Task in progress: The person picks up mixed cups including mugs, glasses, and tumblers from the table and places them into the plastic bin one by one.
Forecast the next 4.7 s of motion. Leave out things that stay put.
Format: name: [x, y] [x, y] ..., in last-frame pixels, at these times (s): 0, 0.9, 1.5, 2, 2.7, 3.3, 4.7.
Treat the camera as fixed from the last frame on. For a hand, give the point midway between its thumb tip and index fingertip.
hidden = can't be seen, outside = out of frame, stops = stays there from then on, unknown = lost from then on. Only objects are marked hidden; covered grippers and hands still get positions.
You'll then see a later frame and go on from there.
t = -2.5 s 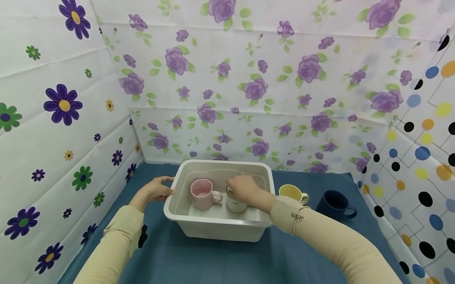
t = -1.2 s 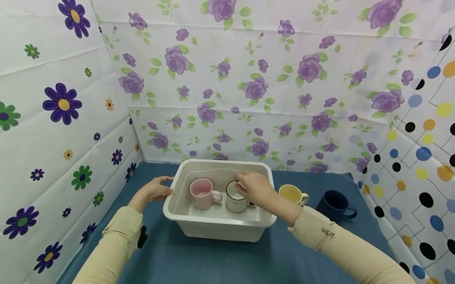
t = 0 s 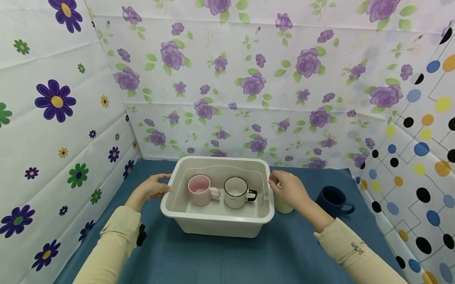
right hand: [265, 181] [283, 183] [295, 187] [304, 189] [314, 191] [318, 192] [319, 196]

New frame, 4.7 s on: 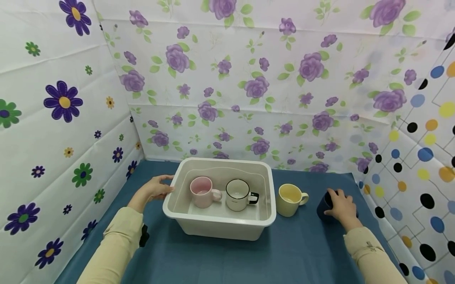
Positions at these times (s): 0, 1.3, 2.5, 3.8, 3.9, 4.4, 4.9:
dark blue mug: [331, 207] [333, 213] [311, 220] [298, 205] [297, 203] [284, 199] [267, 192]
right hand: [321, 199] [323, 205] [305, 212] [291, 197] [289, 196] [277, 188] [259, 183]

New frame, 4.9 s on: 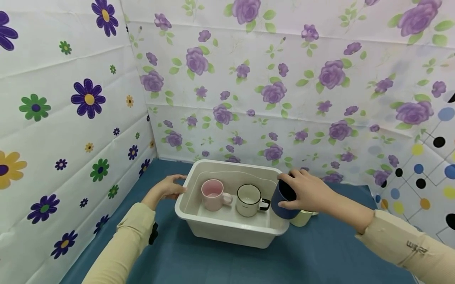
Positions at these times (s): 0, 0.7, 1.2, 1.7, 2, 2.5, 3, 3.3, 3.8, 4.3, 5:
dark blue mug: [287, 200] [269, 198] [254, 198] [240, 200] [232, 201] [223, 202] [219, 204] [216, 204] [214, 205] [209, 208] [206, 210]
right hand: [274, 190] [256, 189] [241, 190] [227, 191] [219, 193] [210, 194] [206, 197] [202, 198] [201, 198] [198, 203] [195, 208]

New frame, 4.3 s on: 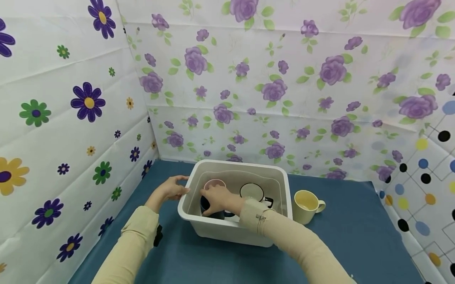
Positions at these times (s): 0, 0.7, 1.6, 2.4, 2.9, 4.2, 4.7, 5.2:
right hand: [200, 203] [198, 209] [203, 214] [200, 214] [203, 213] [232, 211] [245, 205] [256, 200]

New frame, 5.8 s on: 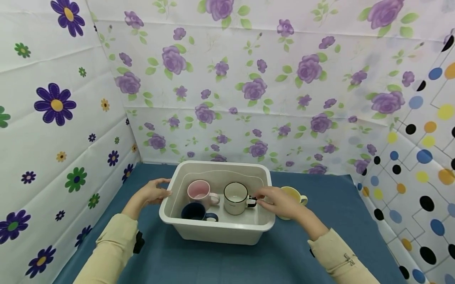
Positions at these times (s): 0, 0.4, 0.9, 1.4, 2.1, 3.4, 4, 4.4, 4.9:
right hand: [251, 198] [263, 196] [272, 198] [276, 198] [273, 193] [274, 195] [276, 201] [278, 197] [279, 195]

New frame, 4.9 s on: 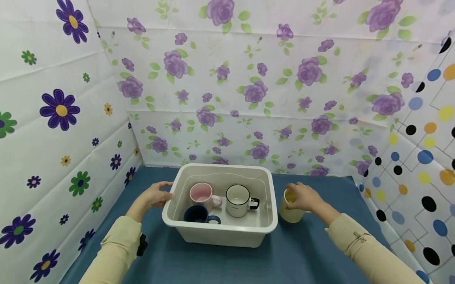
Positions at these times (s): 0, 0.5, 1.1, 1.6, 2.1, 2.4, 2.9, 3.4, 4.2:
yellow mug: [292, 205] [293, 204] [295, 202] [295, 202] [295, 201] [294, 200] [287, 199] [271, 200] [252, 199]
right hand: [281, 196] [281, 195] [283, 190] [283, 191] [282, 189] [280, 188] [272, 187] [255, 190] [237, 190]

